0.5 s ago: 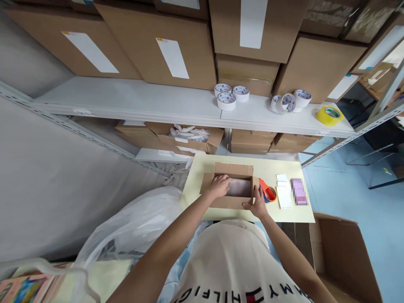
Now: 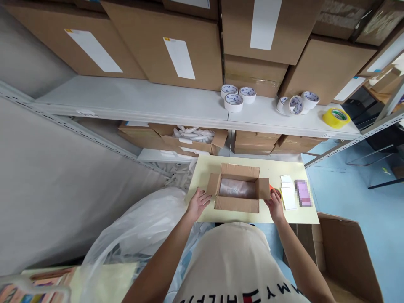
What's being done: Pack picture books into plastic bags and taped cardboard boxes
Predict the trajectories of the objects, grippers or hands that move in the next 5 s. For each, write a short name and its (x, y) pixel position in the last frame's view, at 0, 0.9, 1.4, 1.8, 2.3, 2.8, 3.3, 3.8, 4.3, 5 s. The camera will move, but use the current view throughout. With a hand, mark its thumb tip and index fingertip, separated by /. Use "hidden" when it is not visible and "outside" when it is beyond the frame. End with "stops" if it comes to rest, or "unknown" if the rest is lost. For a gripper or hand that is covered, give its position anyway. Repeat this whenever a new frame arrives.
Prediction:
small cardboard box: (239, 188) (239, 185) (238, 185) (238, 190) (239, 189) (239, 190) (238, 194) (234, 198) stops
orange and blue tape dispenser: (275, 192) (275, 192) (275, 192) (275, 192) (270, 190) (269, 189) (251, 185) (251, 190) stops
left hand: (197, 187)/(206, 190) (220, 196)/(221, 193) (218, 193)/(215, 190) (217, 197)/(213, 192) (238, 199)/(234, 184) (241, 201)/(238, 185) (238, 207)/(239, 190) (237, 184)/(242, 186) (241, 187)/(240, 190) (229, 185)/(226, 193)
right hand: (273, 193)/(271, 186) (257, 202)/(254, 193) (259, 181)/(262, 170) (255, 188)/(253, 183) (264, 191)/(263, 184) (265, 195)/(265, 192) (257, 177)/(264, 187) (253, 183)/(262, 191) (254, 184)/(263, 192) (255, 187)/(265, 194)

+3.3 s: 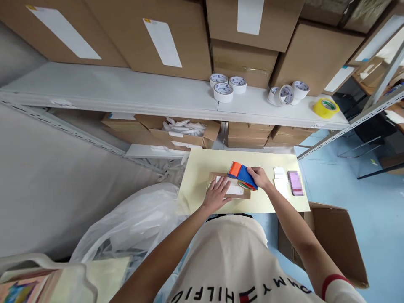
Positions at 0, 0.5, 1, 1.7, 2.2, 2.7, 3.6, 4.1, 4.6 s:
small cardboard box: (230, 186) (225, 189) (225, 189) (225, 189) (225, 189) (226, 187) (223, 184) (224, 182) (221, 185)
orange and blue tape dispenser: (242, 176) (236, 184) (237, 185) (240, 183) (246, 186) (247, 185) (254, 184) (257, 186) (264, 186)
left hand: (231, 198)/(231, 182) (228, 175)/(234, 178) (231, 178)/(231, 181) (220, 177)/(218, 184) (208, 181)/(207, 185) (214, 182)/(211, 172) (216, 198)/(219, 172) (243, 197)/(242, 176) (243, 197)/(245, 188)
right hand: (247, 167)/(255, 177) (244, 173)/(253, 181) (245, 175)/(254, 182) (245, 177)/(256, 184) (250, 180)/(258, 187) (250, 179)/(258, 187) (256, 181)/(262, 185) (260, 183)/(265, 187) (246, 184)/(249, 184)

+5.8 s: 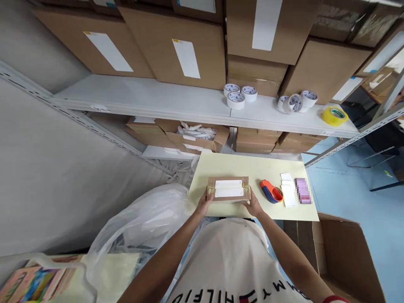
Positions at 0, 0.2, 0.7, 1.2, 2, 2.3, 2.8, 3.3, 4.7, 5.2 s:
small cardboard box: (229, 189) (230, 191) (227, 187) (227, 186) (228, 184) (228, 184) (231, 189) (216, 196) (231, 183) (232, 183)
orange and blue tape dispenser: (271, 191) (271, 191) (271, 191) (271, 191) (269, 202) (268, 205) (260, 207) (245, 221) hidden (252, 223)
right hand: (241, 203)/(247, 185) (244, 194)/(245, 188) (240, 193)/(242, 188) (245, 191)/(248, 186) (277, 204)/(272, 205) (276, 207)/(268, 209) (270, 205)/(260, 211) (253, 217)/(244, 228) unknown

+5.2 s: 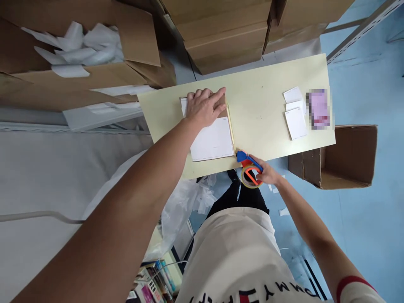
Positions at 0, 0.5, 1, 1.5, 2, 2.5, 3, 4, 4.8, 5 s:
small cardboard box: (208, 130) (204, 129) (199, 130) (204, 131) (207, 130) (208, 131) (199, 118) (197, 120) (200, 122) (201, 122)
orange and blue tape dispenser: (250, 168) (245, 127) (247, 138) (246, 138) (232, 111) (250, 167) (244, 112) (254, 149) (253, 161) (213, 175)
left hand: (225, 106)/(223, 89) (204, 125)/(186, 101) (215, 126)/(207, 102) (211, 125)/(189, 98) (214, 123)/(199, 94) (215, 122)/(201, 93) (203, 123)/(176, 99) (206, 122)/(194, 99) (206, 125)/(198, 102) (207, 122)/(197, 98)
right hand: (255, 175)/(247, 153) (250, 132)/(243, 117) (255, 146)/(246, 128) (249, 144)/(244, 126) (237, 117)/(226, 103) (258, 174)/(248, 154) (251, 121)/(241, 105) (262, 152)/(247, 137) (262, 163)/(245, 146) (228, 177)/(215, 162)

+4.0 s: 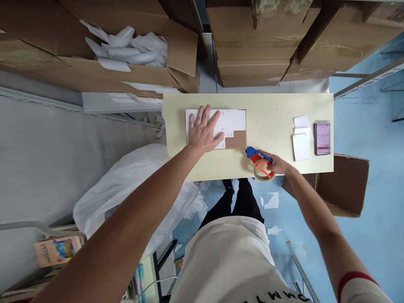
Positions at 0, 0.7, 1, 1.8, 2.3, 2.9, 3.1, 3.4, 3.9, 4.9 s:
small cardboard box: (216, 129) (218, 131) (219, 131) (217, 130) (217, 130) (217, 130) (217, 130) (217, 130) (218, 139) (230, 144)
orange and blue tape dispenser: (261, 163) (258, 175) (220, 181) (239, 184) outside outside outside stops
left hand: (223, 132)/(218, 110) (224, 134)/(221, 113) (225, 132)/(221, 110) (233, 223)/(227, 186) outside outside outside (172, 123)/(170, 120) (191, 152)/(195, 146) (206, 146)/(204, 137)
right hand: (268, 168)/(256, 151) (266, 178)/(252, 159) (233, 186)/(222, 169) (232, 211)/(221, 204) (299, 77)/outside outside outside (257, 144)/(256, 127) (246, 161)/(244, 143) (238, 163)/(249, 137)

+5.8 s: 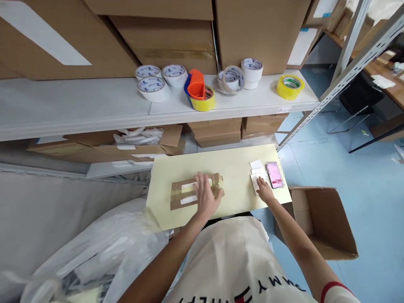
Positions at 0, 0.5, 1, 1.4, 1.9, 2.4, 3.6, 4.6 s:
white label sheet: (259, 183) (258, 184) (256, 183) (249, 181) (240, 183) (243, 185) (241, 189) (178, 213)
white label sheet: hidden hidden hidden hidden (257, 182) (259, 184) (261, 188) (225, 216)
left hand: (221, 189)/(208, 174) (252, 196)/(250, 194) (253, 189)/(250, 187) (244, 179)/(243, 180) (250, 187)/(251, 190) (253, 185)/(253, 191) (246, 179)/(242, 182) (171, 218)/(177, 212)
right hand: (259, 190)/(254, 179) (258, 190)/(253, 186) (256, 194)/(251, 191) (254, 189)/(255, 187) (252, 190)/(251, 189) (254, 188)/(254, 191) (252, 197)/(254, 180) (181, 218)/(176, 213)

